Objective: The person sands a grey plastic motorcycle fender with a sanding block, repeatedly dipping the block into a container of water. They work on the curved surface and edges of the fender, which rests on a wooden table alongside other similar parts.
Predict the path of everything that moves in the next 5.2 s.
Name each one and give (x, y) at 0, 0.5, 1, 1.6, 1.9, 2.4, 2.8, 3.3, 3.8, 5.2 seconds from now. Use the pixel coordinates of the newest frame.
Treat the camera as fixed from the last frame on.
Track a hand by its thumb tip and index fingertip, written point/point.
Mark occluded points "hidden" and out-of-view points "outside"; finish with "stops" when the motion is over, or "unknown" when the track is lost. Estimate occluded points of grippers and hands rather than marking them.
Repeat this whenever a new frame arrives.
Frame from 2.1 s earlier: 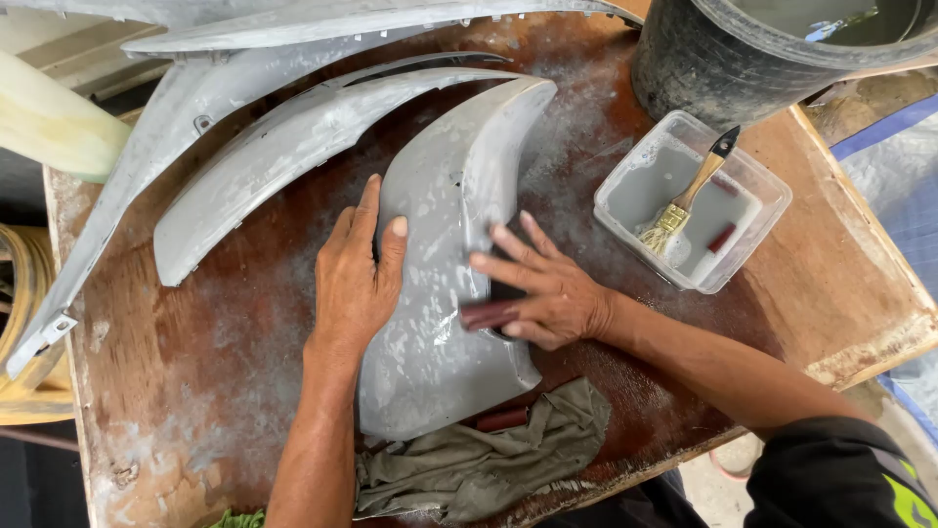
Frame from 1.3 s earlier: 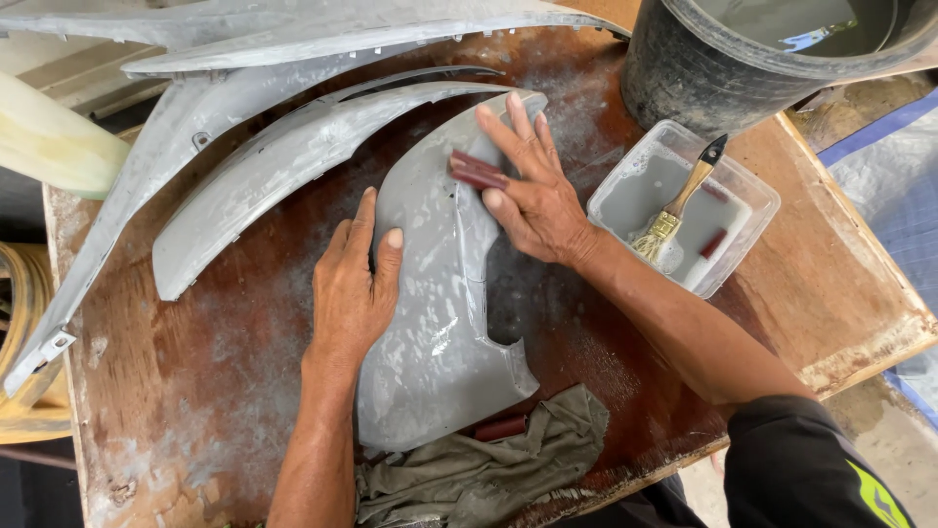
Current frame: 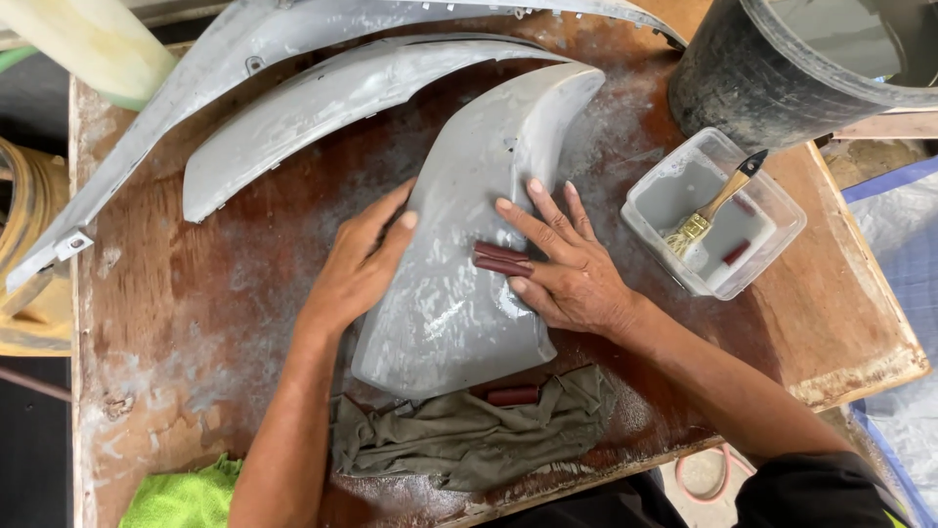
grey curved plastic fender: (467, 242) (468, 243) (471, 237) (473, 231) (472, 232) (475, 233) (473, 233) (472, 228) (473, 230) (479, 220)
maroon sanding block: (501, 260) (491, 308) (484, 335) (476, 303) (455, 365) (442, 364) (445, 323) (423, 330) (418, 320) (399, 296)
left hand: (411, 222)/(421, 184) (397, 269)/(413, 248) (392, 275)/(406, 245) (394, 270)/(408, 239) (396, 272)/(409, 243) (396, 273)/(410, 246) (388, 267)/(408, 246) (384, 266)/(407, 250) (386, 267)/(408, 253) (334, 241)/(406, 244)
right hand: (511, 281)/(489, 264) (502, 327)/(476, 309) (491, 354)/(460, 334) (483, 329)/(460, 303) (469, 379)/(432, 360) (454, 379)/(418, 357) (447, 342)/(423, 311) (429, 355)/(398, 321) (420, 344)/(397, 311) (400, 315)/(397, 295)

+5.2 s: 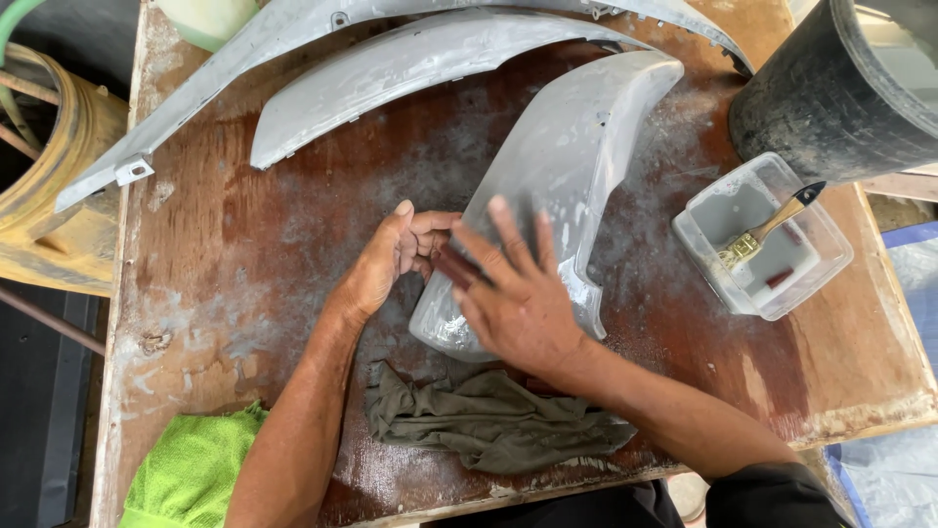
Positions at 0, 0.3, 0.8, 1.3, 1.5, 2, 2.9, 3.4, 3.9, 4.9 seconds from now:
grey curved plastic fender: (539, 207) (541, 205) (529, 212) (526, 220) (525, 225) stops
maroon sanding block: (457, 268) (442, 299) (484, 214) (502, 182) (528, 135) (569, 92) (562, 113) (539, 154) (550, 157) (562, 183)
left hand: (398, 206)/(460, 221) (398, 208)/(461, 220) (397, 203)/(464, 224) (448, 246)/(464, 228) (458, 252)/(465, 234) (458, 252)/(464, 236) (449, 243)/(463, 227) (450, 244)/(459, 223) (447, 244)/(458, 218) (443, 248)/(456, 221)
right hand: (458, 286)/(453, 267) (444, 317)/(456, 310) (477, 229)/(497, 231) (494, 198)/(512, 204) (528, 154)/(535, 162) (565, 110)/(576, 131) (562, 133)/(564, 141) (544, 176)/(539, 165) (556, 178)/(556, 178) (568, 204)/(560, 199)

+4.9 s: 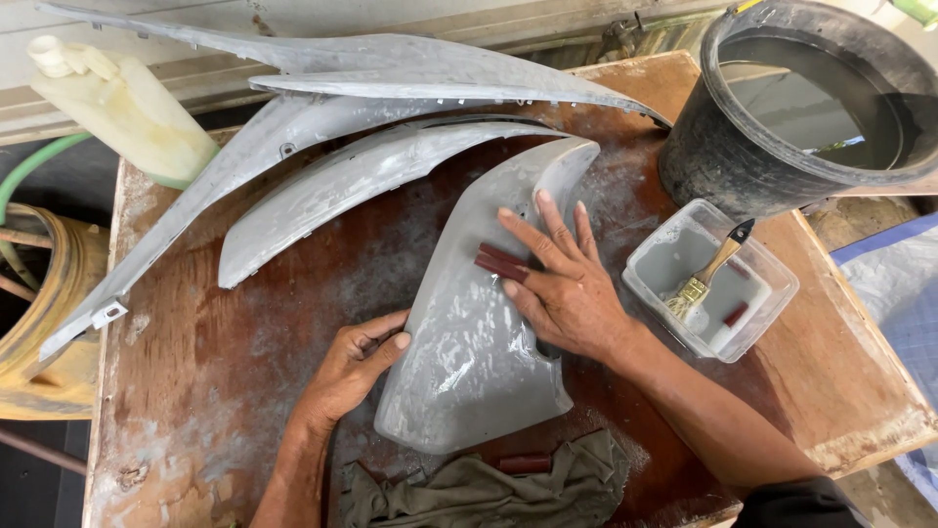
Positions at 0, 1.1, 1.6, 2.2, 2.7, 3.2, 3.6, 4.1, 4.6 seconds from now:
grey curved plastic fender: (476, 305) (476, 305) (475, 308) (493, 294) (491, 297) stops
maroon sanding block: (501, 264) (517, 293) (523, 295) (522, 297) (524, 276) (521, 263) (521, 250) (517, 244) (516, 223)
left hand: (405, 338)/(417, 309) (406, 341)/(416, 309) (405, 345)/(418, 320) (486, 281)/(450, 227) (487, 289)/(456, 231) stops
right hand: (508, 285)/(504, 277) (520, 311)/(500, 293) (527, 310)/(498, 292) (529, 320)/(520, 312) (530, 295)/(520, 291) (525, 283)/(512, 275) (521, 266)/(504, 250) (517, 263)/(499, 243) (519, 240)/(505, 221)

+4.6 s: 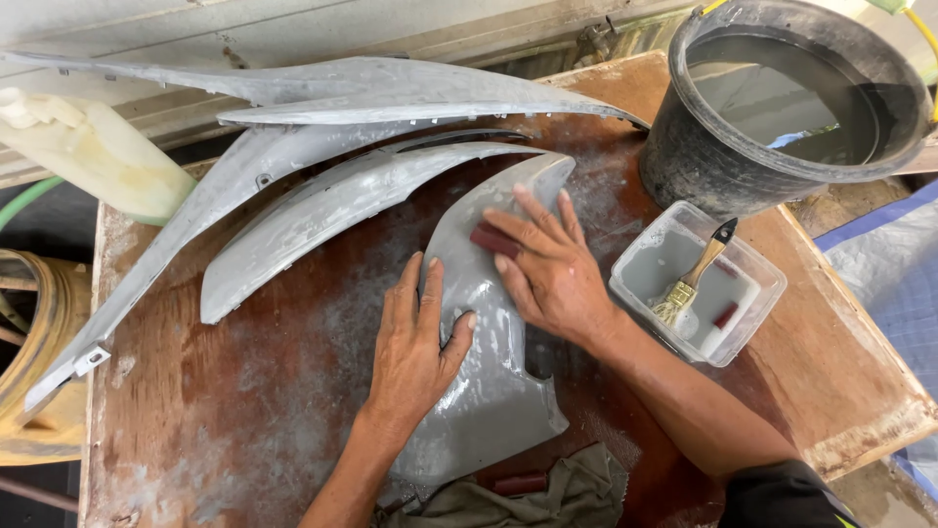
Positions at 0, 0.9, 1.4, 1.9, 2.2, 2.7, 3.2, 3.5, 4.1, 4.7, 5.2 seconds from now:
maroon sanding block: (495, 242) (481, 227) (491, 205) (465, 229) (465, 218) (468, 202) (450, 221) (450, 221) (492, 180) (506, 223) (513, 270)
right hand: (499, 259)/(484, 240) (482, 244)/(476, 235) (491, 220)/(498, 232) (465, 248)/(475, 260) (467, 236)/(480, 248) (468, 216)/(477, 227) (455, 234)/(468, 243) (454, 234)/(467, 245) (494, 198)/(500, 214) (512, 241)/(502, 242) (517, 290)/(500, 276)

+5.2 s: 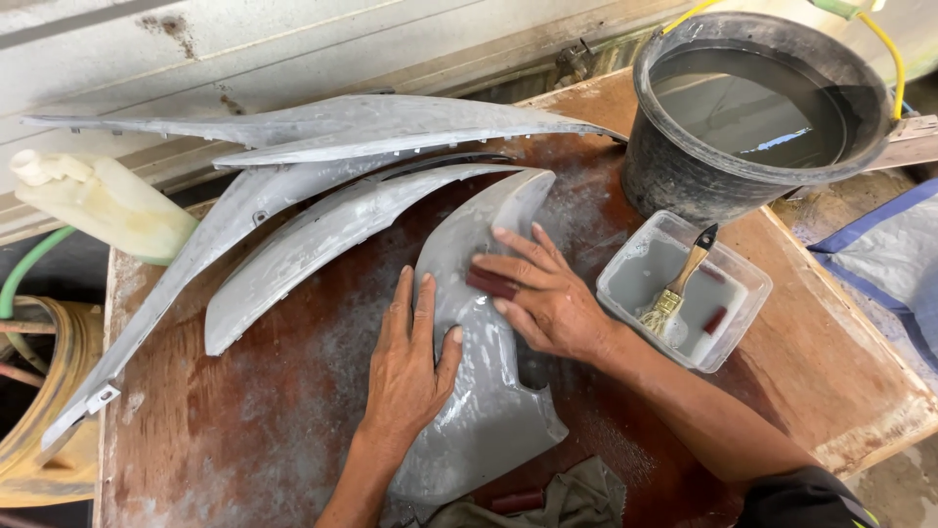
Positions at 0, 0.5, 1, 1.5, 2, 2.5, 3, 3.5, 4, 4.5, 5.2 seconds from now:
grey curved plastic fender: (469, 339) (468, 340) (468, 331) (468, 331) (468, 331) (468, 331) (468, 331) (463, 343) (457, 350) stops
maroon sanding block: (494, 283) (488, 299) (642, 255) (648, 282) (643, 278) (652, 267) (566, 291) (506, 364) (499, 349) (497, 306) (487, 327)
left hand: (454, 329)/(430, 277) (454, 326)/(431, 276) (591, 337)/(586, 279) (655, 316)/(632, 296) (658, 307)/(629, 301) (652, 311)/(629, 296) (480, 260)/(481, 230) (441, 263)/(419, 228) (433, 269)/(426, 235) stops
right hand: (497, 302)/(483, 289) (491, 317)/(477, 303) (633, 273)/(634, 275) (650, 297)/(653, 293) (643, 296)/(652, 293) (642, 282)/(657, 290) (568, 311)/(568, 323) (514, 382)/(513, 374) (498, 364)/(498, 355) (499, 320)/(494, 309) (489, 349)/(487, 340)

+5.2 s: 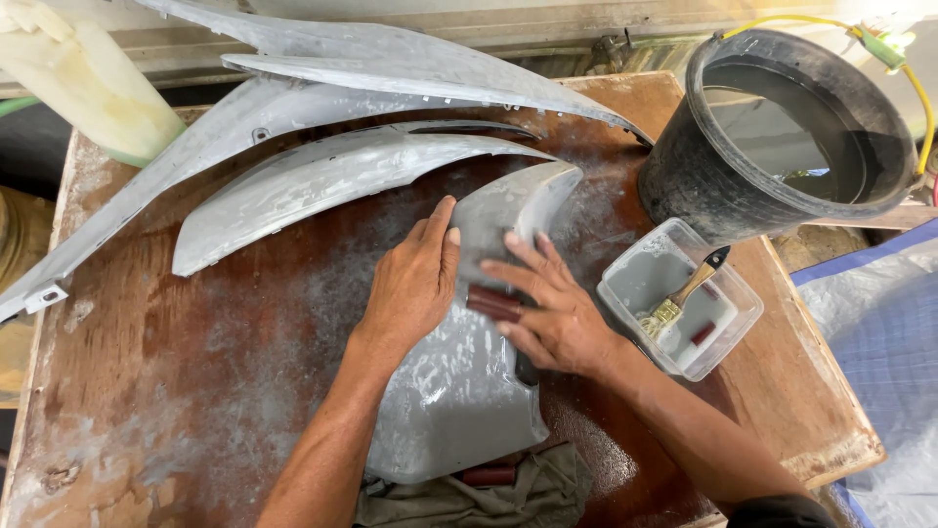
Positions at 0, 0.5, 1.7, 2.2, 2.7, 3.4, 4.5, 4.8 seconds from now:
maroon sanding block: (494, 304) (498, 294) (493, 266) (493, 272) (478, 308) (491, 251) (473, 287) (490, 250)
right hand: (494, 326)/(489, 317) (500, 312)/(496, 305) (492, 284)/(499, 285) (494, 291)/(504, 291) (482, 330)/(493, 329) (493, 268)/(498, 270) (476, 302)/(495, 308) (489, 269)/(497, 275)

